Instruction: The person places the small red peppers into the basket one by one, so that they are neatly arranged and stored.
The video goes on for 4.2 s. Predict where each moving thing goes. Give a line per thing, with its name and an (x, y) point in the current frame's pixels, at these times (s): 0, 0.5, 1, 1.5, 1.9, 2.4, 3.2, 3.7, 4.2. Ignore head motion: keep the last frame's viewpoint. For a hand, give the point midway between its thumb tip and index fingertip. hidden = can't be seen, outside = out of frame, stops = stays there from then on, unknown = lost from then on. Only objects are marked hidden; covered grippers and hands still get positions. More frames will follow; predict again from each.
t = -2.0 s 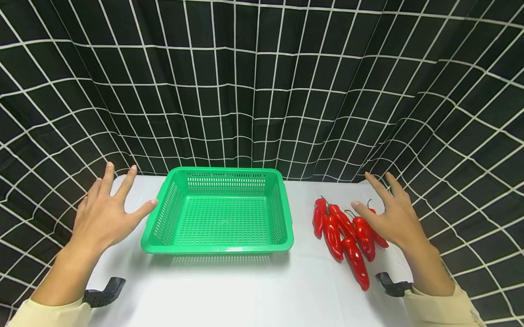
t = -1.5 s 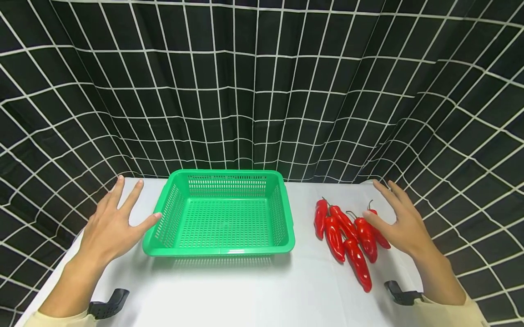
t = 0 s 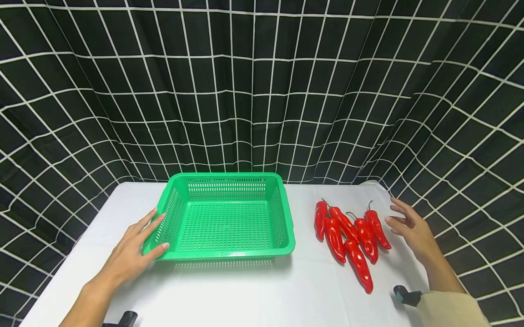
small red pepper: (377, 229) (377, 229) (377, 229) (377, 229) (377, 227) (379, 230) (387, 224) (383, 217) (363, 214)
right hand: (394, 207) (394, 206) (385, 214) (380, 219) (377, 220) (380, 222) (391, 212) (392, 202) (372, 197)

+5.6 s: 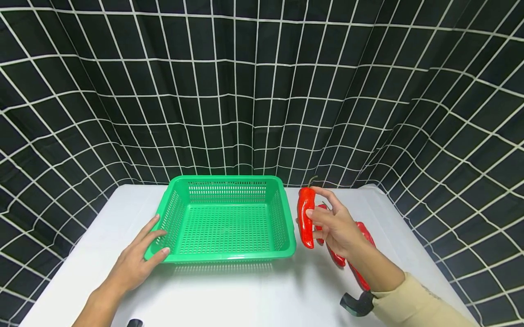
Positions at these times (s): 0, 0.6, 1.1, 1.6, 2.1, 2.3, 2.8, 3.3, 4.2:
small red pepper: (306, 217) (288, 219) (270, 219) (252, 218) (243, 214) (242, 213) (232, 210) (220, 217) (206, 226)
right hand: (315, 198) (296, 199) (279, 201) (260, 200) (250, 198) (249, 197) (240, 198) (227, 205) (213, 214)

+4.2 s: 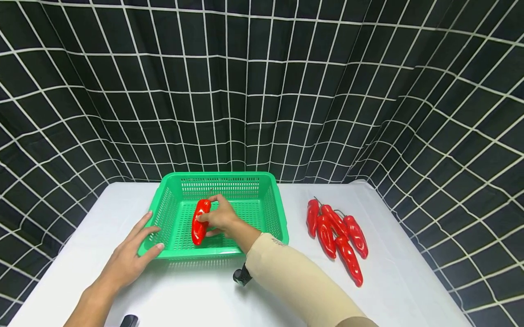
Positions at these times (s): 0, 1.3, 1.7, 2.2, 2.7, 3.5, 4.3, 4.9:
small red pepper: (200, 222) (181, 231) stops
right hand: (207, 210) (191, 221) (190, 221) (190, 217) (195, 213) (218, 208) (252, 206) (281, 215)

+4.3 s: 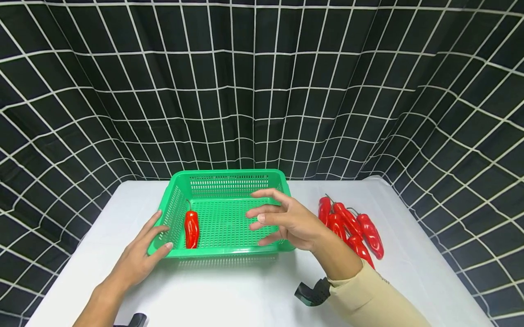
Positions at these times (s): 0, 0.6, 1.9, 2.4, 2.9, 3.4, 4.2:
right hand: (260, 207) (290, 216) (362, 226) (377, 231) (378, 238) (371, 243) (358, 244)

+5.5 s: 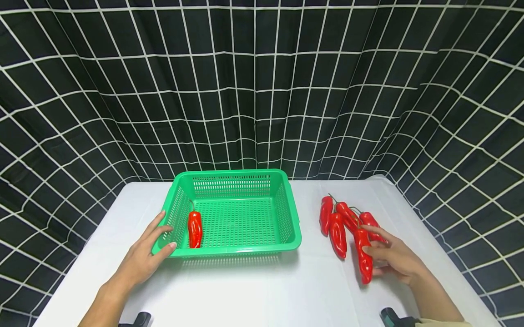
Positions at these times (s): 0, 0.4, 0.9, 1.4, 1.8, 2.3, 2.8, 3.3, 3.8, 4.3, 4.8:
long red pepper: (363, 255) (364, 249) (364, 243) (359, 237) (348, 231) (325, 225) (300, 225) (279, 223) (258, 214) (243, 208) (230, 216)
right hand: (366, 236) (368, 228) (370, 221) (369, 214) (361, 208) (337, 203) (312, 201) (290, 200) (267, 194) (251, 191) (234, 199)

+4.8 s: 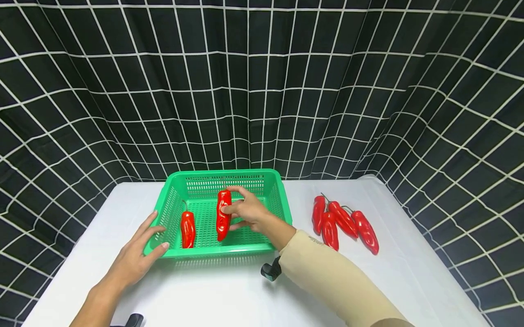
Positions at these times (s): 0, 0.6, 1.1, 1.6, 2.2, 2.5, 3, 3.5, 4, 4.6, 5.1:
long red pepper: (224, 215) (213, 221) (205, 225) (202, 229) stops
right hand: (227, 199) (216, 207) (208, 213) (207, 215) (204, 212) (201, 213) (199, 210) (199, 209) (216, 210) (241, 212) (262, 208)

